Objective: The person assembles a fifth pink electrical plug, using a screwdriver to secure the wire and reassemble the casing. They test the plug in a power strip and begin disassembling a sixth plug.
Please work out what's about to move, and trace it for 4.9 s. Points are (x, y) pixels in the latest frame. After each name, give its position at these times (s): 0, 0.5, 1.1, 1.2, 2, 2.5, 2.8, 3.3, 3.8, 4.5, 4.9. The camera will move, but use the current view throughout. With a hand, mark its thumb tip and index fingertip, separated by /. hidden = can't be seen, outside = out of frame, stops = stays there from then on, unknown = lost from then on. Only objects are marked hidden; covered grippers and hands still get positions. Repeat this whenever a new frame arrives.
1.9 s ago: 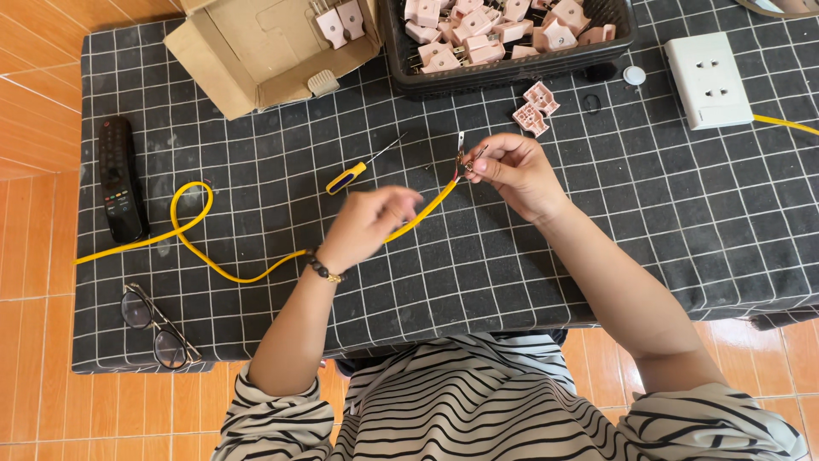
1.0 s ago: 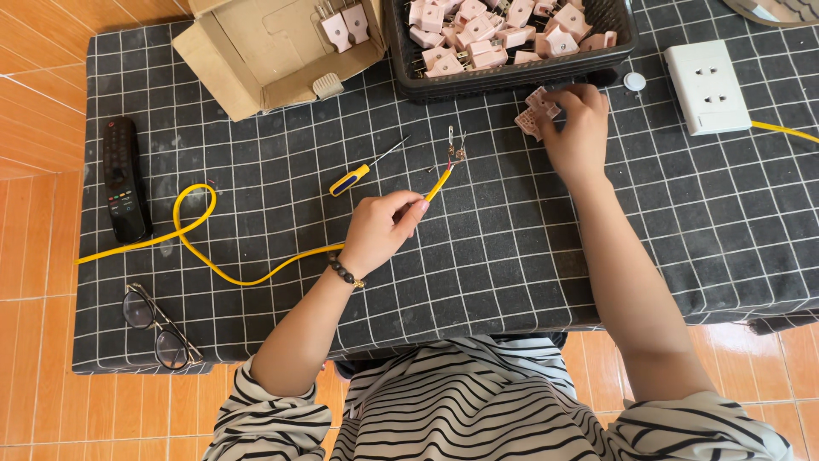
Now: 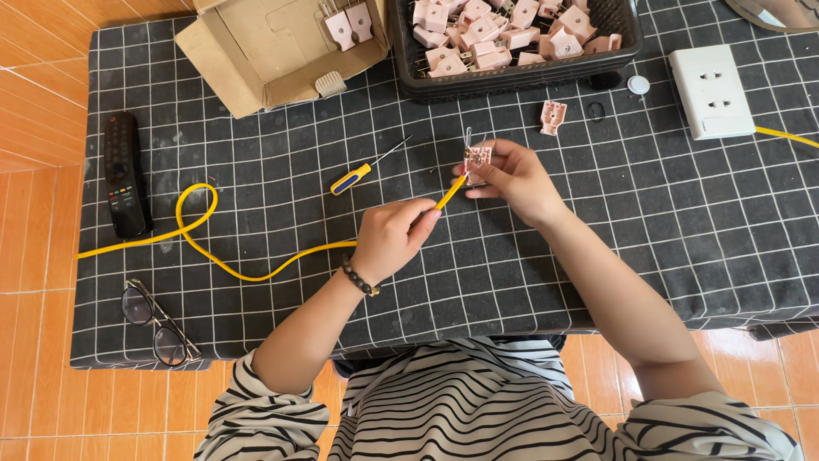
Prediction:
pink plug casing base: (479, 163) (478, 156) (473, 157) (473, 158) (473, 161) (474, 159) (472, 158) (469, 161) (458, 174) (458, 181) (455, 181)
left hand: (433, 210)/(438, 208) (435, 208)/(434, 202) (435, 208)/(432, 202) (435, 207)/(432, 202) (438, 210)/(435, 204) (437, 208)/(437, 203) (435, 208)/(449, 190) (443, 216)/(459, 199) (446, 213)/(448, 171) (449, 215)/(452, 176) (448, 211)/(438, 163)
right hand: (470, 164)/(463, 153) (472, 173)/(456, 144) (466, 172)/(456, 145) (465, 169)/(456, 146) (469, 161)/(456, 151) (475, 152)/(457, 146) (474, 155)/(459, 144) (467, 159)/(453, 152) (453, 174)/(441, 165) (449, 185)/(445, 174) (446, 178)/(438, 179)

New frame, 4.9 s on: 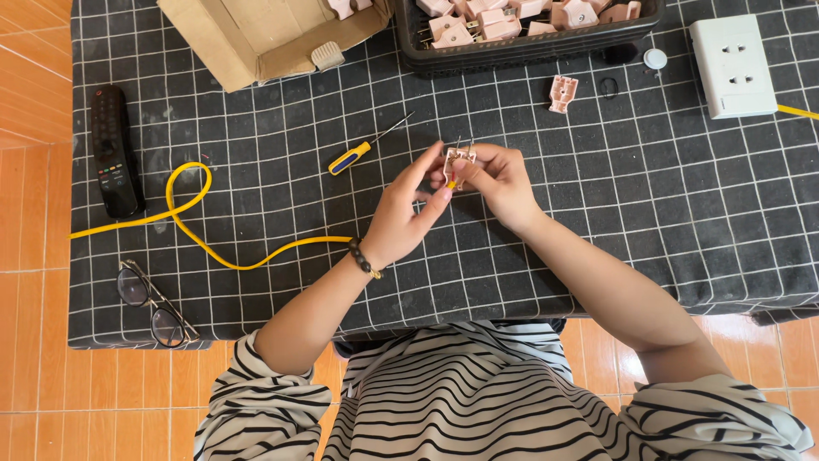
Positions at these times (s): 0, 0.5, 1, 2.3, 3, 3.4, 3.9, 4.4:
pink plug casing cover: (562, 93) (562, 93) (562, 93) hidden (445, 158) (451, 159) (448, 164) (444, 163)
left hand: (450, 193)/(441, 142) (450, 187)/(451, 163) (446, 186)/(447, 161) (579, 115)/(574, 109) (442, 182)/(443, 164) (448, 180)/(457, 154) (443, 178)/(455, 155) (438, 184)/(449, 157)
right hand: (449, 158)/(440, 159) (447, 160)/(436, 157) (448, 160)/(439, 155) (453, 171)/(458, 149) (449, 148)/(442, 150) (444, 157)/(436, 156) (443, 163)/(436, 159) (438, 186)/(432, 151)

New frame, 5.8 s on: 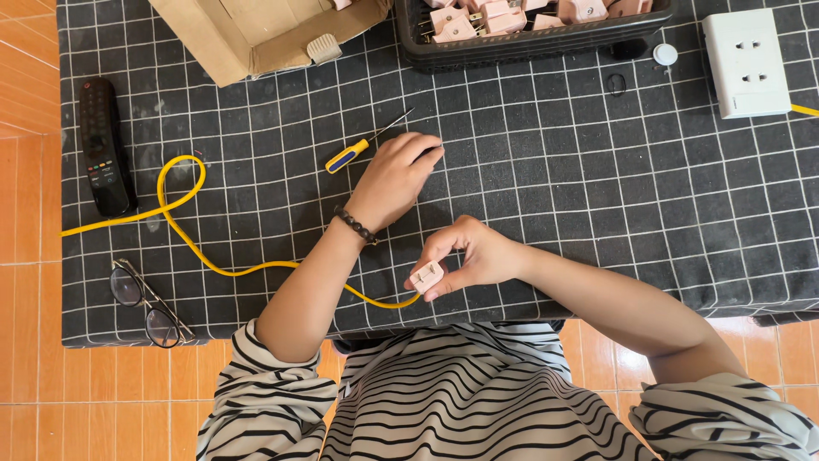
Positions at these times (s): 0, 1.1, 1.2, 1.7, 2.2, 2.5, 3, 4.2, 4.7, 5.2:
yellow electrical cable: (279, 264) (277, 266) (277, 267) (277, 266) (277, 267) (284, 258) (297, 239) (295, 245) (295, 246) (324, 213)
pink plug casing base: (427, 277) (424, 263) (425, 264) (425, 261) (424, 258) (447, 169) (457, 144) (442, 156) (444, 159) (495, 114)
pink plug casing cover: (427, 277) (424, 263) (425, 264) (425, 261) (424, 258) (447, 169) (457, 144) (442, 156) (444, 159) (495, 114)
left hand: (427, 166)/(442, 151) (437, 182)/(434, 171) (435, 176)/(433, 174) (437, 176)/(433, 176) (432, 170)/(432, 165) (393, 133)/(402, 123) (418, 145)/(427, 138) (449, 166)/(445, 135) (448, 163)/(448, 136) (354, 164)/(360, 124)
right hand: (422, 306)/(411, 285) (421, 293)/(413, 272) (422, 292)/(413, 271) (421, 290)/(414, 270) (419, 286)/(414, 267) (436, 183)/(431, 171) (443, 156)/(444, 141) (432, 173)/(435, 151) (432, 178)/(434, 153) (482, 126)/(482, 110)

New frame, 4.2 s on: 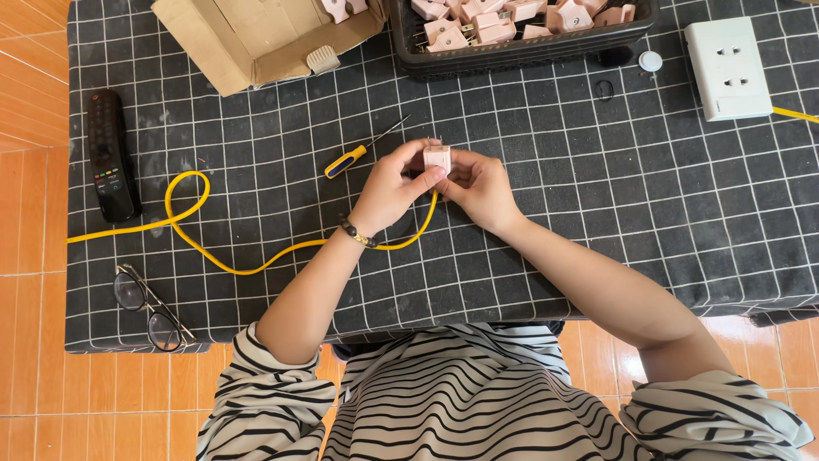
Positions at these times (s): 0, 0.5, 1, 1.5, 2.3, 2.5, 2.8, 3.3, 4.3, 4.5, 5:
yellow electrical cable: (294, 247) (294, 248) (323, 216) (287, 241) (297, 234) (297, 233) stops
pink plug casing base: (436, 160) (438, 162) (486, 119) (496, 113) (484, 122) (483, 122) (480, 124) (470, 130) stops
pink plug casing cover: (436, 160) (438, 162) (486, 119) (496, 113) (484, 122) (483, 122) (479, 124) (468, 130) stops
yellow-handled screwdriver: (357, 152) (357, 152) (356, 152) (392, 146) (415, 174) (415, 173) (417, 173) (415, 170) (407, 160) stops
left hand: (443, 169)/(439, 140) (442, 167)/(442, 141) (351, 169)/(357, 131) (396, 154)/(391, 126) (419, 181)/(419, 169) (418, 181)/(415, 168) (420, 180)/(416, 170) (424, 179)/(413, 169) (408, 165)/(406, 160) (406, 163)/(399, 150) (411, 169)/(413, 157)
right hand: (427, 176)/(430, 156) (427, 181)/(428, 157) (474, 131)/(473, 116) (482, 126)/(483, 110) (468, 137)/(473, 115) (466, 138)/(471, 114) (468, 139)/(476, 114) (465, 143)/(480, 120) (465, 149)/(477, 129) stops

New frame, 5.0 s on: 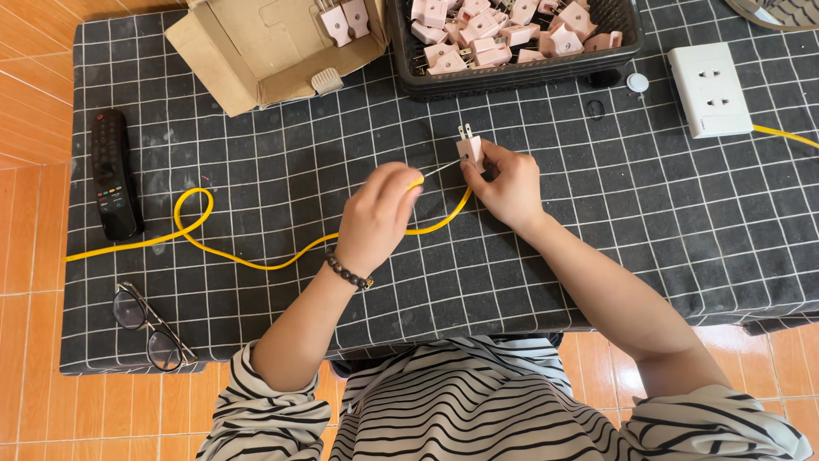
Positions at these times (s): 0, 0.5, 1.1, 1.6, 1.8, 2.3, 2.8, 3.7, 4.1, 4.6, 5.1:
pink plug casing base: (470, 151) (470, 152) (469, 153) (469, 154) (470, 154) (469, 154) (470, 153) (482, 138) (481, 141) (480, 146) (476, 153)
pink plug casing cover: (468, 151) (468, 152) (466, 153) (466, 154) (467, 154) (467, 154) (467, 153) (482, 138) (481, 141) (477, 146) (474, 153)
left hand: (417, 187)/(419, 175) (406, 182)/(402, 160) (413, 188)/(428, 176) (416, 185)/(414, 157) (413, 186)/(429, 171) (409, 188)/(435, 171) (418, 193)/(428, 164) (415, 190)/(415, 175) (421, 194)/(424, 179) (422, 196)/(428, 181) (422, 202)/(434, 185)
right hand: (467, 165)/(477, 146) (469, 165)/(476, 146) (467, 167)/(475, 148) (466, 168)/(475, 148) (468, 168)/(477, 147) (468, 169)/(475, 149) (466, 169)/(475, 148) (470, 149)/(467, 138) (467, 154)/(464, 145) (466, 160)/(475, 140) (471, 166)/(481, 140)

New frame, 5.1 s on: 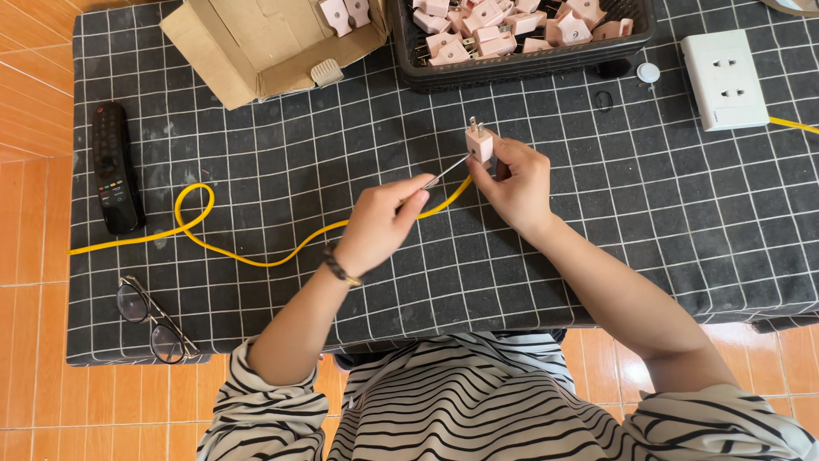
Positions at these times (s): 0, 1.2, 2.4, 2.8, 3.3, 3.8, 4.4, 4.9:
yellow electrical cable: (312, 236) (322, 242) (291, 285) (290, 286) (294, 281) (297, 264) (297, 266) (303, 260)
pink plug casing base: (480, 145) (500, 169) (465, 201) (451, 187) (437, 186) (440, 168) (439, 177) (435, 177)
pink plug casing cover: (477, 145) (497, 169) (465, 201) (451, 187) (437, 186) (440, 168) (439, 177) (435, 177)
yellow-handled screwdriver: (427, 183) (348, 145) stops
white power strip: (724, 79) (724, 79) (727, 79) (722, 27) (464, 179) (461, 188) (457, 181) (456, 176)
left hand: (424, 195)/(436, 177) (478, 246)/(492, 232) (466, 239)/(472, 219) (456, 230)/(448, 206) (440, 196)/(437, 178) (450, 184)/(449, 156) (443, 211)/(426, 137) (443, 211)/(425, 135)
right hand: (475, 158)/(485, 132) (505, 182)/(479, 164) (670, 98)/(754, 74) (664, 61)/(783, 14) (463, 206)/(453, 153) (452, 220)/(445, 161) (453, 214)/(448, 156) (457, 206)/(455, 143)

